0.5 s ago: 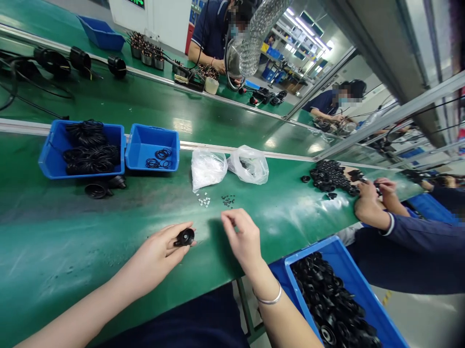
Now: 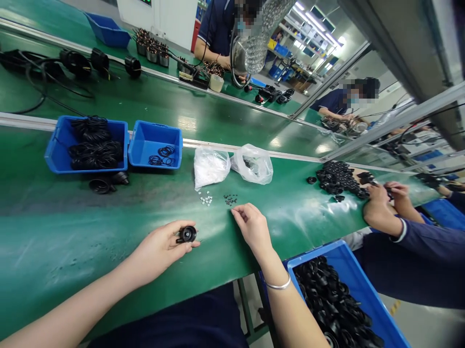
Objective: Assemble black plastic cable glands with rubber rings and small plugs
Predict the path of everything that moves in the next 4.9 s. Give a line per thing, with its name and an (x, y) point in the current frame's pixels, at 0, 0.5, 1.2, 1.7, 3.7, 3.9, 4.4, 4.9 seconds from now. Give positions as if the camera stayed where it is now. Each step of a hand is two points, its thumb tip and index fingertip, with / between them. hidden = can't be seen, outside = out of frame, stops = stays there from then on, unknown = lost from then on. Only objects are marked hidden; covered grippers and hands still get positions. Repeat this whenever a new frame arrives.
black plastic cable gland: (101, 186) (101, 186) (101, 186) (101, 186) (116, 193) (117, 198) (179, 236) (179, 228)
small black rubber ring: (232, 209) (186, 234) hidden hidden hidden hidden hidden hidden
left hand: (193, 243)/(196, 228) (190, 245)/(196, 230) (188, 245)/(195, 227) (188, 244)/(194, 227) (131, 196)/(115, 184) (134, 197)/(115, 190) (190, 245)/(192, 230) (187, 236)/(190, 223)
right hand: (234, 212)/(233, 216) (191, 235)/(188, 235) (197, 250)/(186, 233) (200, 252)/(188, 234) (230, 218)/(228, 216) (218, 208)/(216, 210) (212, 209)/(211, 210) (214, 209)/(211, 211)

